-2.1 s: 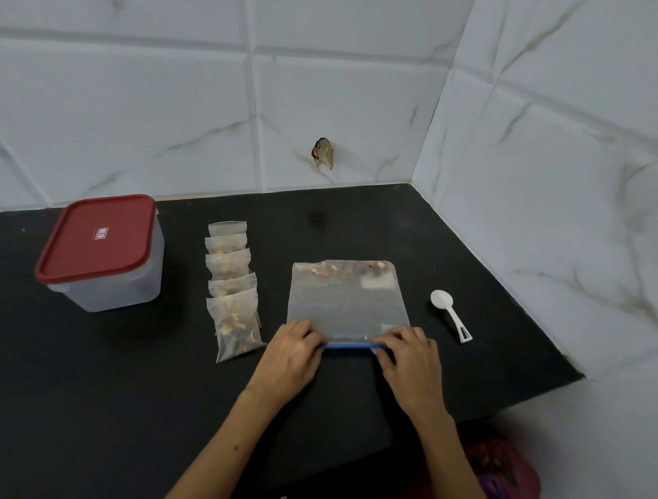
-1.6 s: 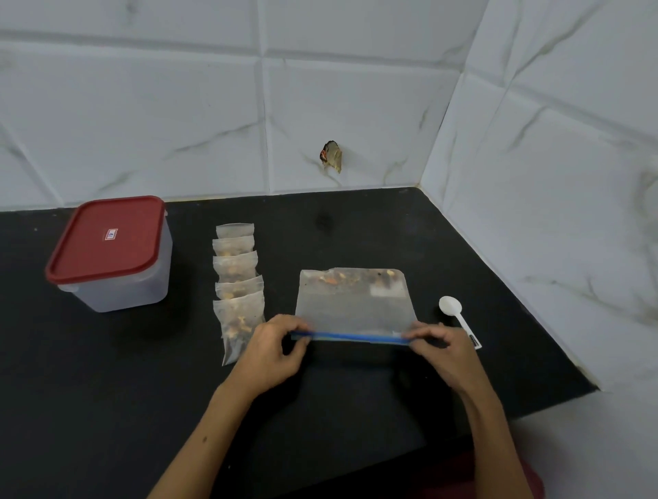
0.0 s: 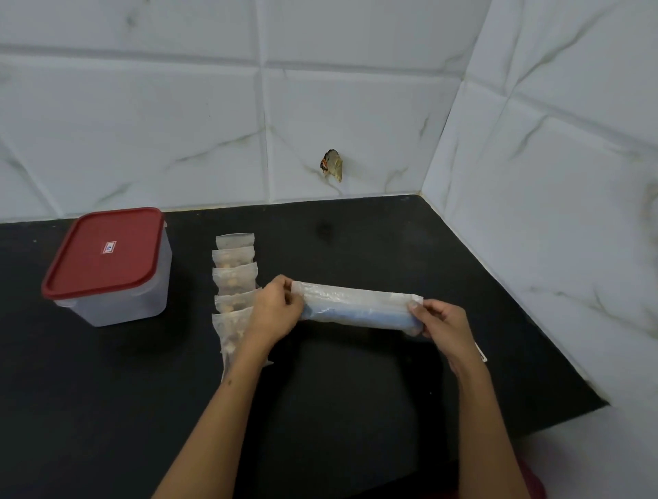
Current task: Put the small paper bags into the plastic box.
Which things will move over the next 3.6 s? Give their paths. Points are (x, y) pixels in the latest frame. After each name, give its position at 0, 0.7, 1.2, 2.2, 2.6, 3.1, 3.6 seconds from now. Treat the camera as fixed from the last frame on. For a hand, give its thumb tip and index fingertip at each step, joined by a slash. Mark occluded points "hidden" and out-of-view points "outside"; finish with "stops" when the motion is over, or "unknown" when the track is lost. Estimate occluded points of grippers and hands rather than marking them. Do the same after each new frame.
large zip bag with blue seal: (356, 307) (359, 315) (394, 319) (438, 351) (431, 337) (394, 311) hidden
left hand: (299, 291)/(298, 285) (310, 330)/(307, 301) (351, 263)/(352, 256) (429, 318)/(426, 296) (423, 293)/(419, 273) (102, 182)/(119, 184) (48, 220)/(75, 231)
right hand: (411, 304)/(406, 308) (392, 344)/(396, 308) (444, 342)/(435, 333) (430, 375)/(441, 362) (438, 344)/(463, 323) (253, 213)/(264, 198) (137, 203)/(160, 204)

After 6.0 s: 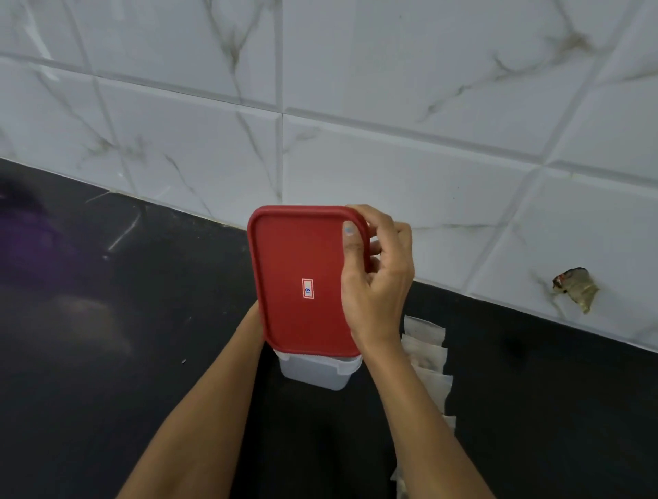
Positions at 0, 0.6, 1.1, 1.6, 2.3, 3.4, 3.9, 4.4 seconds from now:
large zip bag with blue seal: outside outside outside outside outside outside outside (468, 482)
red plastic lid: (307, 281) (204, 344) (219, 367) stops
clear plastic box: (317, 367) (324, 325) stops
left hand: (288, 276)/(310, 264) (188, 330)/(168, 304) (208, 358)/(185, 345) (240, 336)/(229, 326) (618, 494)/(607, 461) outside outside (452, 478)/(439, 482)
right hand: (349, 220)/(352, 204) (243, 357)/(233, 357) (252, 459)/(234, 428) (276, 396)/(266, 384) outside outside outside (496, 459)/(502, 470)

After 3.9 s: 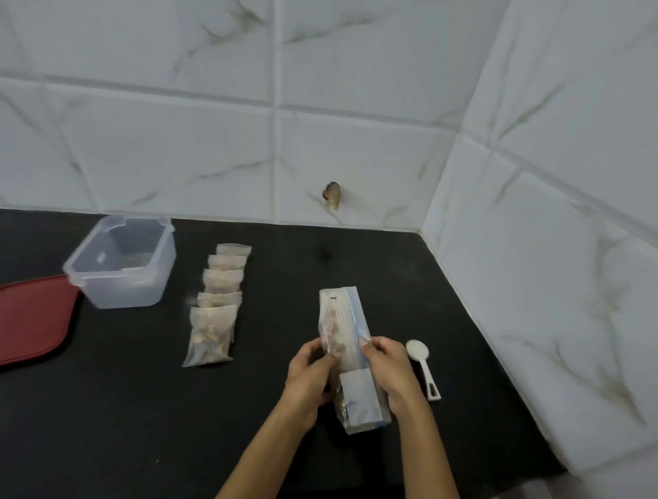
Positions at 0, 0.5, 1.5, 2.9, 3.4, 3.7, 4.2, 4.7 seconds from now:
large zip bag with blue seal: (351, 358) (203, 301) (110, 235) (125, 252) (120, 256) stops
small filled paper bag: (211, 334) (211, 334) (211, 334) (211, 334) (211, 334) (210, 335) (212, 324) (213, 318)
left hand: (338, 355)/(335, 340) (187, 297)/(181, 304) (99, 244)/(96, 241) (109, 262)/(131, 253) (168, 268)/(165, 264) (204, 303)/(190, 304) (205, 301)/(206, 304) (203, 294)/(204, 292)
right hand: (362, 339)/(354, 346) (214, 278)/(223, 286) (123, 243)/(132, 245) (128, 265)/(139, 262) (218, 268)/(224, 265) (222, 304)/(230, 309) (229, 302)/(226, 303) (229, 298)/(230, 295)

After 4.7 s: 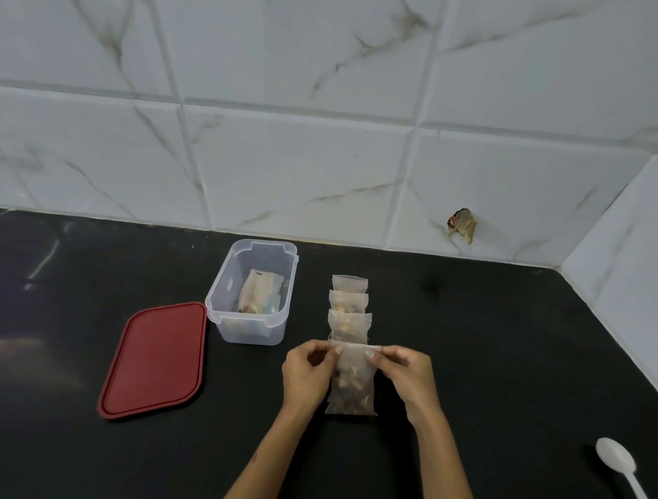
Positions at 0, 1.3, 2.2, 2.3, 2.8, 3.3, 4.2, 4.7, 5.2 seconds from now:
small filled paper bag: (353, 381) (257, 284) (256, 288) (262, 271) stops
small filled paper bag: (353, 368) (254, 276) (253, 282) hidden hidden hidden hidden hidden hidden
small filled paper bag: (350, 327) (350, 327) (350, 327) (350, 327) (349, 340) (348, 331) (350, 319) (351, 310) (275, 284)
small filled paper bag: (349, 302) (349, 302) (349, 302) (349, 302) (349, 302) (349, 302) (351, 307) (352, 301) (276, 280)
left hand: (337, 348)/(340, 346) (244, 220)/(253, 246) (247, 210)/(267, 232) (254, 210)/(266, 224) (338, 304)/(325, 296) (334, 306)/(341, 313) (334, 290)/(337, 294) (334, 280)/(336, 278) (253, 254)/(248, 258)
right hand: (367, 355)/(368, 352) (266, 263)/(272, 262) (270, 244)/(271, 244) (286, 234)/(289, 228) (367, 309)/(370, 312) (364, 317)/(360, 317) (364, 297)/(364, 296) (363, 288)/(368, 285) (290, 257)/(291, 254)

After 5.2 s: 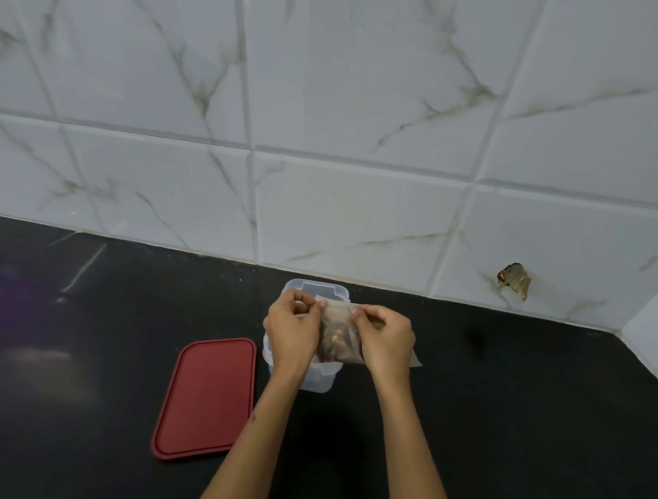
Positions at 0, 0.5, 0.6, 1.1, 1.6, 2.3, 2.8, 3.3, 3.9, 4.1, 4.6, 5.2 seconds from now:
small filled paper bag: (338, 332) (307, 340) (305, 340) (305, 338) (301, 351) (309, 346) (309, 346) (309, 346) (309, 346) (309, 346) hidden hidden
small filled paper bag: (338, 327) (306, 335) (304, 336) (305, 334) (309, 335) (313, 337) (313, 337) (313, 337) hidden hidden hidden hidden
small filled paper bag: (415, 359) (415, 359) (415, 359) (415, 359) (415, 359) (402, 343) (399, 350) (410, 336) (340, 315) (320, 315) (313, 323) (310, 325)
left hand: (317, 300)/(314, 303) (302, 280)/(306, 309) (303, 281)/(309, 306) (303, 281)/(307, 304) (315, 282)/(310, 311) (394, 324)/(394, 333) (391, 322)/(385, 334) (404, 304)/(406, 311) (328, 280)/(335, 288) (312, 283)/(315, 288) (310, 303)/(311, 308) (307, 321)/(304, 322)
right hand: (356, 307)/(355, 302) (316, 322)/(310, 334) (310, 327)/(306, 334) (304, 338)/(306, 331) (298, 343)/(296, 338) (415, 324)/(419, 324) (400, 321)/(405, 329) (420, 309)/(421, 315) (364, 287)/(355, 285) (346, 292)/(344, 278) (332, 303)/(335, 295) (320, 316)/(319, 316)

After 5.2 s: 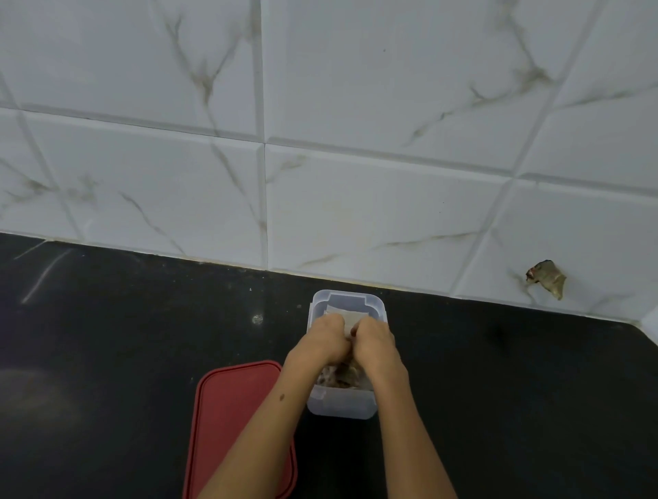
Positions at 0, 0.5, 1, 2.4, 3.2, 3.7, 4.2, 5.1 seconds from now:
red plastic lid: (236, 430) (236, 430) (233, 439) (366, 317) (348, 342) (351, 344) (363, 371) (360, 370)
clear plastic box: (345, 356) (345, 356) (345, 356) (345, 356) (345, 356) (345, 356) (345, 356) (356, 441)
left hand: (344, 340)/(338, 340) (250, 324)/(245, 329) (203, 393)/(188, 407) (322, 296)/(318, 286) (309, 334)/(307, 315) (315, 333)/(307, 317) (331, 362)/(312, 350) (336, 303)/(331, 305)
right hand: (359, 334)/(355, 332) (292, 344)/(284, 327) (243, 426)/(266, 398) (414, 304)/(416, 299) (386, 334)/(392, 316) (392, 343)/(399, 326) (398, 360)/(413, 351) (387, 309)/(390, 335)

